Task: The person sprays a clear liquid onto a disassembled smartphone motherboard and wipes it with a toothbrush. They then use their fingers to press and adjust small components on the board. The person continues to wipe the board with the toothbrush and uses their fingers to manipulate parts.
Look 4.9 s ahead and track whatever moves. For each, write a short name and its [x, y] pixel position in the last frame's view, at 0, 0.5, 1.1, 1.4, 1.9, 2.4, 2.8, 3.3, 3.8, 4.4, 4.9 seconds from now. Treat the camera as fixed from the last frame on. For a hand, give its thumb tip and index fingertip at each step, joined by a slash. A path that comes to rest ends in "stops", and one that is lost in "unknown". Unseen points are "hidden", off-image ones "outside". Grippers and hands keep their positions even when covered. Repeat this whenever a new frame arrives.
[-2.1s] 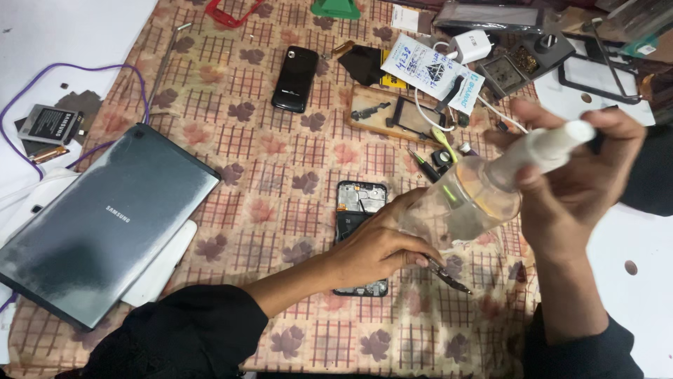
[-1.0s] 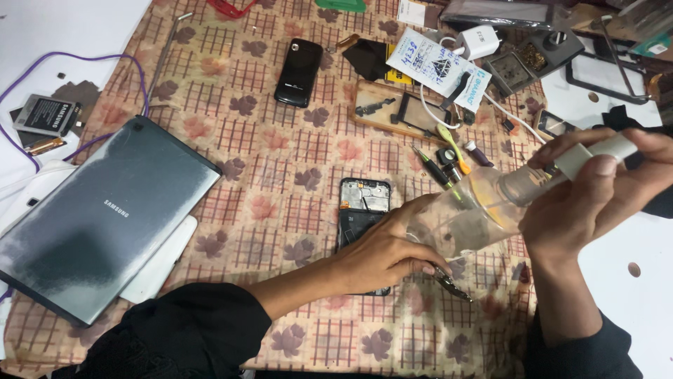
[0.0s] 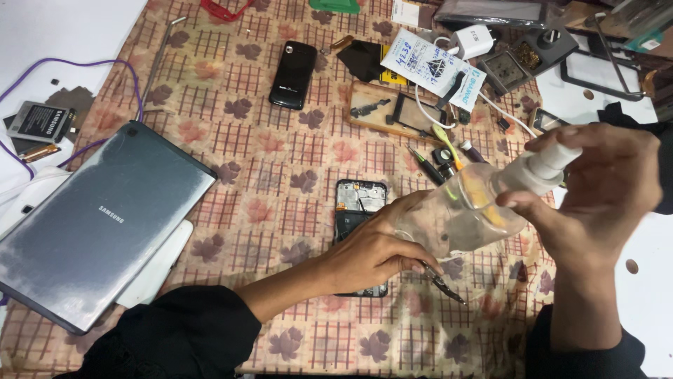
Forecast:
clear spray bottle with white pump: [470, 206] [463, 204] [460, 208] [453, 207] [459, 210] [469, 223] [446, 218] [444, 216] [497, 217] [460, 237] [467, 219]
smartphone motherboard: [442, 284] [437, 281] [430, 283] [430, 281] [429, 285] [429, 289] [425, 288] [427, 286] [418, 242] [385, 160] [389, 167]
left hand: [417, 273]/[433, 271] [411, 268]/[428, 267] [405, 269]/[420, 268] [401, 265]/[421, 266] [404, 274]/[420, 272] [398, 268]/[423, 276] [406, 271]/[419, 271] [412, 276]/[422, 273] [407, 236]/[416, 242] [356, 158]/[373, 158] [362, 163]/[378, 164]
right hand: [514, 184]/[564, 131] [520, 198]/[554, 144] [494, 189]/[557, 139] [481, 191]/[557, 132] [508, 209]/[524, 157] [531, 225]/[528, 147] [488, 209]/[488, 155] [458, 221]/[502, 162] [462, 196]/[548, 118] [421, 219]/[439, 157] [465, 196]/[525, 130]

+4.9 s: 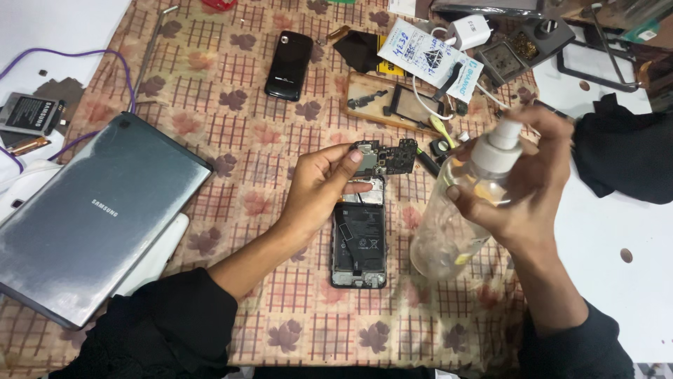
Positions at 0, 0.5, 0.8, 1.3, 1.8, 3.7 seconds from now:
clear spray bottle with white pump: [461, 208] [488, 189] [489, 192] [485, 219] [432, 218] hidden
smartphone motherboard: [383, 158] [383, 158] [382, 157] [375, 149] [388, 161] [362, 166]
left hand: [356, 153]/[372, 155] [356, 153]/[371, 154] [357, 153]/[372, 156] [350, 149]/[366, 147] [360, 159]/[375, 161] [350, 165]/[358, 145]
right hand: [458, 186]/[518, 118] [496, 173]/[604, 135] [496, 174]/[603, 139] [466, 196]/[494, 140] [406, 194]/[408, 169] unknown

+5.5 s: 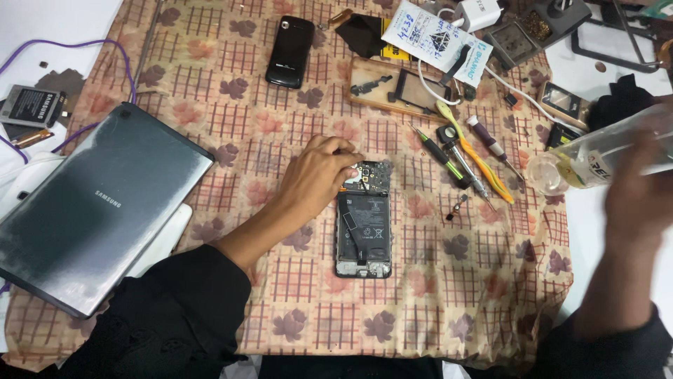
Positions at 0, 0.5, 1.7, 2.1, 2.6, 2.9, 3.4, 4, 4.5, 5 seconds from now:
yellow-orange toothbrush: [471, 152] [471, 152] [471, 152] [471, 152] [486, 125] [446, 163] [403, 180] [403, 185] [422, 186] [420, 183]
left hand: [348, 172]/[358, 159] [353, 173]/[356, 156] [372, 214]/[369, 174] [352, 200]/[373, 191] [360, 231]/[361, 203] [360, 250]/[367, 214] [381, 265]/[369, 212] [384, 272]/[364, 218] [387, 268]/[377, 204] [387, 265]/[375, 199]

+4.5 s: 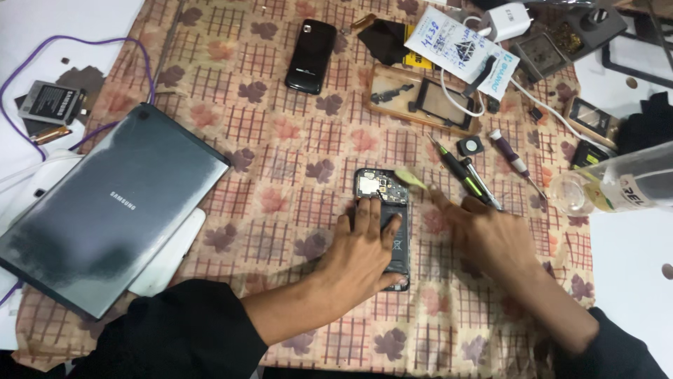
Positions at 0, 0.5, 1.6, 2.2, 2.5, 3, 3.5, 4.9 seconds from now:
yellow-orange toothbrush: [445, 203] [442, 201] [438, 219] [425, 201] [420, 205] [417, 191] [423, 190] [417, 212]
left hand: [402, 282]/[393, 216] [402, 279]/[392, 210] [398, 278]/[374, 209] [398, 275]/[375, 209] [399, 275]/[376, 211] [399, 274]/[378, 210] [387, 274]/[380, 206] [329, 275]/[379, 226]
right hand: [465, 225]/[432, 205] [463, 218]/[430, 202] [454, 232]/[425, 199] [444, 213]/[413, 186] [443, 208]/[411, 186] [430, 198]/[409, 181] [432, 197]/[414, 190] [434, 212]/[407, 198]

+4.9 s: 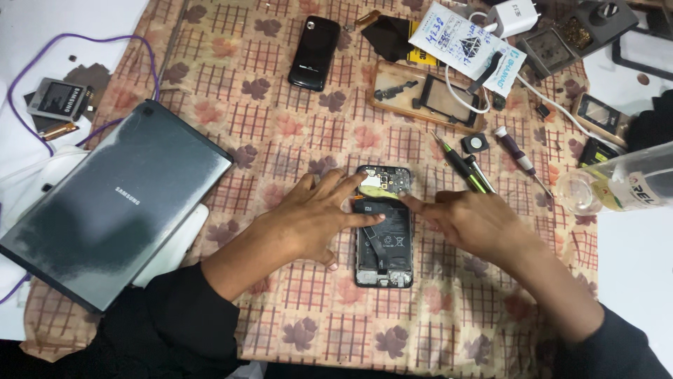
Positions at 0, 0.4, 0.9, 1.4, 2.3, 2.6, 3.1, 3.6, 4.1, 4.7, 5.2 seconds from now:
yellow-orange toothbrush: [419, 206] [417, 204] [447, 199] [456, 208] [451, 196] [451, 199] [450, 209] [449, 193] [446, 204] [438, 188] [449, 186]
left hand: [327, 269]/[380, 221] [329, 270]/[378, 223] [340, 253]/[373, 192] [344, 251]/[372, 193] [343, 249]/[373, 192] [343, 249]/[373, 192] [342, 252]/[372, 191] [343, 250]/[373, 192] [342, 248]/[373, 191] [339, 241]/[372, 192] [337, 234]/[372, 192]
right hand: [436, 207]/[409, 193] [443, 207]/[408, 195] [471, 220]/[451, 219] [473, 224]/[444, 215] [480, 218]/[450, 206] [477, 215]/[448, 203] [470, 216]/[450, 211] [475, 211]/[447, 195] [461, 214]/[447, 212] [458, 202]/[440, 192] [463, 201]/[441, 191]

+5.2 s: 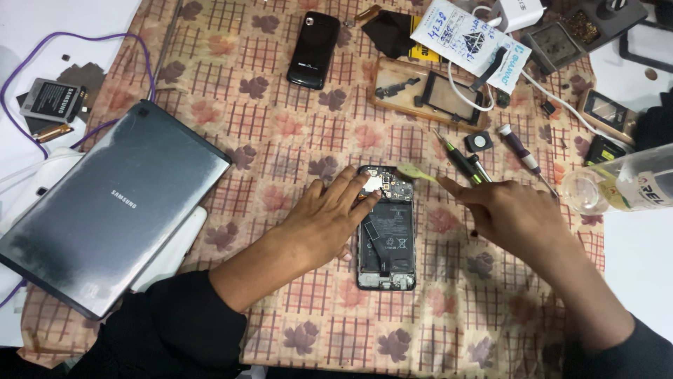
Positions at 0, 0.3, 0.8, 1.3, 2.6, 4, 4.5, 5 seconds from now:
yellow-orange toothbrush: [453, 187] [461, 192] [451, 199] [454, 201] [427, 209] [492, 153] [496, 162] [496, 162]
left hand: [339, 236]/[374, 193] [341, 240]/[374, 193] [340, 236]/[375, 192] [341, 249]/[371, 192] [340, 219]/[379, 169] [367, 223]/[372, 157] [368, 220]/[371, 165] [367, 221]/[371, 160]
right hand: [467, 202]/[444, 192] [474, 211]/[456, 198] [481, 214]/[447, 189] [479, 224]/[448, 216] [429, 212]/[408, 195] [497, 158]/[487, 136] [431, 213]/[379, 198] [429, 214]/[377, 197]

